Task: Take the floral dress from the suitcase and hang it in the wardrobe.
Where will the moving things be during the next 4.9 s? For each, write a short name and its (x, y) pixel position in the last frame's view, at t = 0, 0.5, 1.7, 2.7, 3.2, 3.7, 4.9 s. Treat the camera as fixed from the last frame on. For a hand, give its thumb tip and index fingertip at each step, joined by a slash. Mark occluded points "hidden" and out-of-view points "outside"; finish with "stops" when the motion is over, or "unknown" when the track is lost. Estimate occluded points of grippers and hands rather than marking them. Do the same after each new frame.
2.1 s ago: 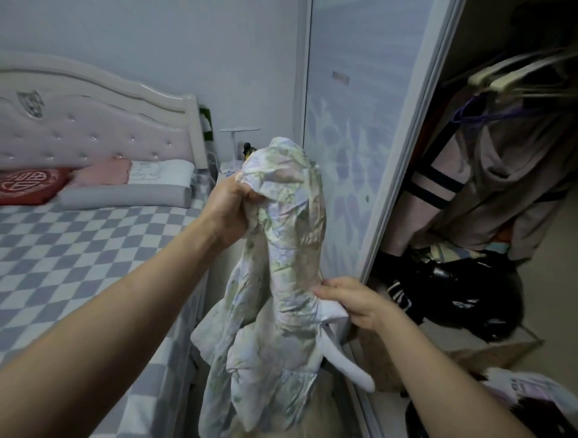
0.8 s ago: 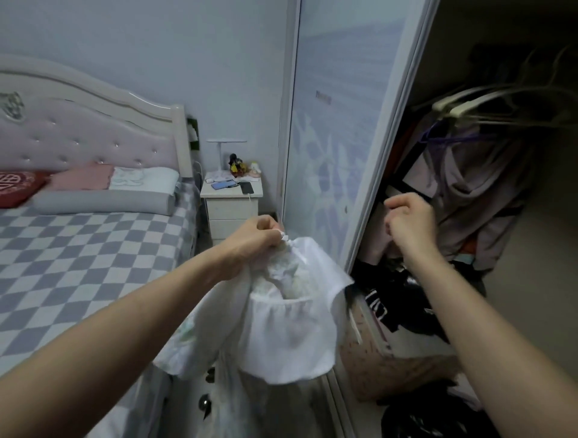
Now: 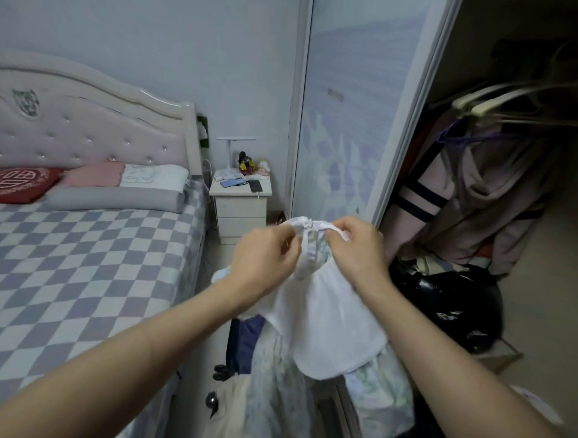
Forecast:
floral dress with white collar: (307, 334) (301, 325) (280, 350) (347, 364) (350, 383) (386, 369) outside
left hand: (295, 228)/(288, 243) (302, 258)/(312, 253) (304, 220)/(295, 232) (406, 268)/(395, 267) (440, 307)/(409, 303) (361, 269)/(368, 266) outside
right hand: (329, 227)/(325, 229) (325, 245)/(317, 248) (302, 278)/(299, 269) (394, 243)/(394, 254) (439, 337)/(416, 335) (556, 328)/(510, 315) outside

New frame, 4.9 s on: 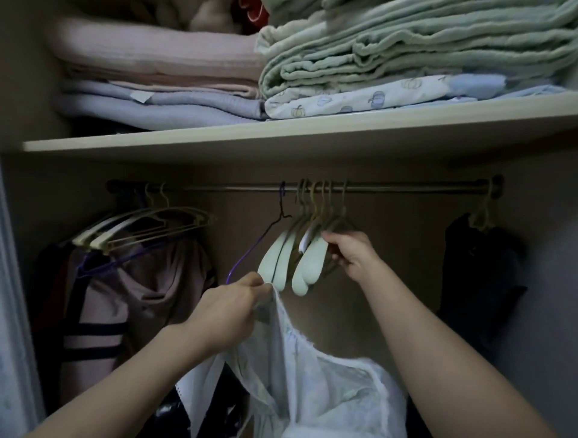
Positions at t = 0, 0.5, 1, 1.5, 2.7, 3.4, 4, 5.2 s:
floral dress with white collar: (303, 384) (277, 423) outside outside outside outside outside outside
pale green plastic hanger: (330, 244) (338, 244) (260, 333) (121, 425) outside outside outside outside
left hand: (244, 303)/(269, 287) (219, 333)/(245, 309) (133, 413)/(138, 390) outside outside outside outside outside
right hand: (319, 234)/(321, 234) (291, 262)/(295, 252) (140, 372)/(157, 369) (151, 407)/(176, 381) outside outside/(37, 432) outside outside

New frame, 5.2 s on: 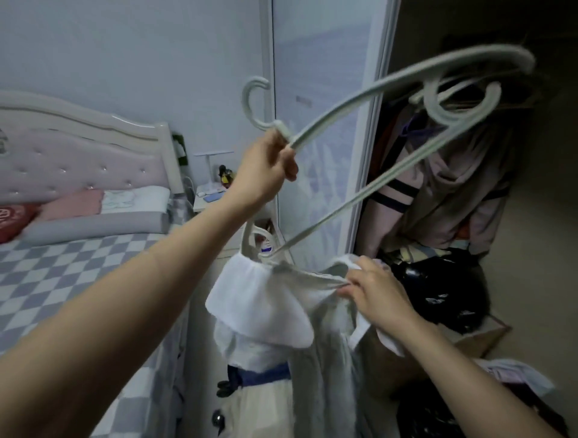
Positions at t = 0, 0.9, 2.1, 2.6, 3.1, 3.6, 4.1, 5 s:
floral dress with white collar: (312, 339) (339, 348) (270, 291) (294, 308) (381, 315) outside outside outside
pale green plastic hanger: (325, 158) (305, 244) (270, 211) (311, 217) (407, 219) outside outside outside
left hand: (287, 147)/(293, 151) (280, 259)/(282, 263) (237, 203)/(248, 192) (305, 216)/(293, 222) (399, 205)/(379, 199) outside outside outside
right hand: (336, 281)/(346, 287) (372, 243)/(378, 253) (411, 235)/(410, 233) (300, 245)/(341, 266) (481, 238)/(473, 234) outside outside outside

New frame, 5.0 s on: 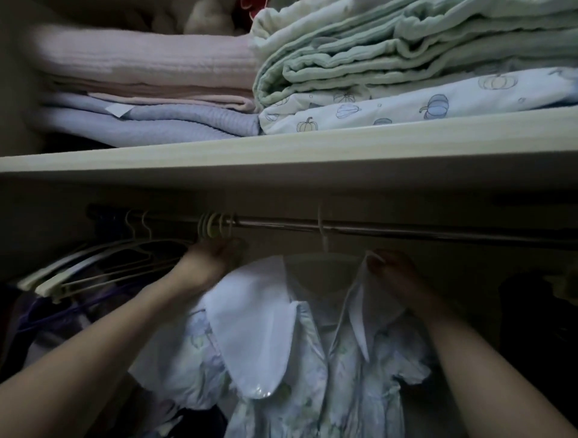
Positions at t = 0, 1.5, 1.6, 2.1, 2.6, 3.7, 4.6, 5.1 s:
floral dress with white collar: (303, 361) (288, 405) (286, 412) (324, 421) (335, 430) (321, 384) (305, 400) (312, 396)
pale green plastic hanger: (323, 262) (333, 275) stops
bunch of empty hangers: (212, 242) (176, 277) stops
left hand: (239, 242)/(241, 252) outside outside outside outside (250, 295)/(237, 302) (326, 301)/(323, 293) (333, 298)/(326, 289)
right hand: (361, 259)/(354, 262) outside outside outside (349, 377)/(342, 377) (378, 275)/(372, 276) (331, 238)/(326, 219) (323, 237)/(328, 217)

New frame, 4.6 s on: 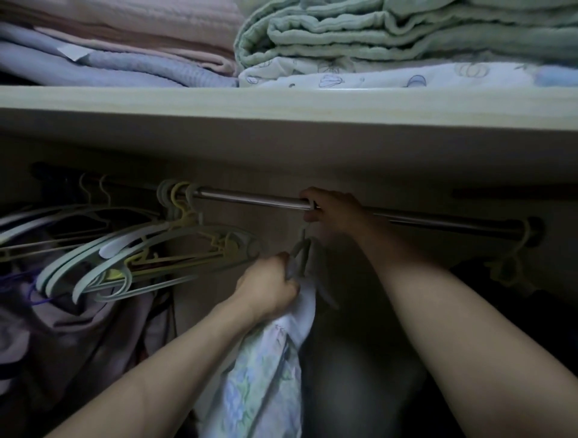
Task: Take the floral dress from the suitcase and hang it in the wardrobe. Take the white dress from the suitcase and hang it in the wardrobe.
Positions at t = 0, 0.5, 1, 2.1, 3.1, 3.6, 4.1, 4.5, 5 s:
floral dress with white collar: (266, 366) (273, 362) (388, 392) outside hidden hidden hidden hidden hidden
pale green plastic hanger: (303, 248) (299, 248) (399, 253) (476, 280) hidden hidden hidden hidden hidden
left hand: (293, 274)/(290, 267) (300, 272)/(294, 264) (410, 281)/(396, 271) (475, 286)/(456, 297) unknown
right hand: (303, 215)/(299, 197) (295, 214)/(302, 196) (454, 206)/(450, 200) (528, 263)/(509, 279) unknown

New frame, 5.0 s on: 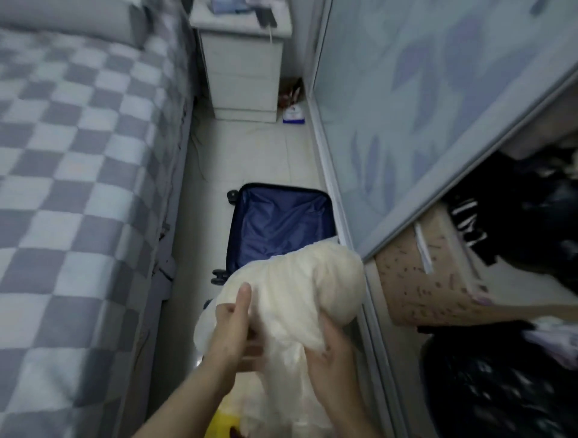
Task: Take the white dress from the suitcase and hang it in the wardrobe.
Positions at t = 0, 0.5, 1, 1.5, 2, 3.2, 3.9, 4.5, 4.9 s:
left hand: (247, 281)/(249, 303) (325, 253)/(302, 159) unknown

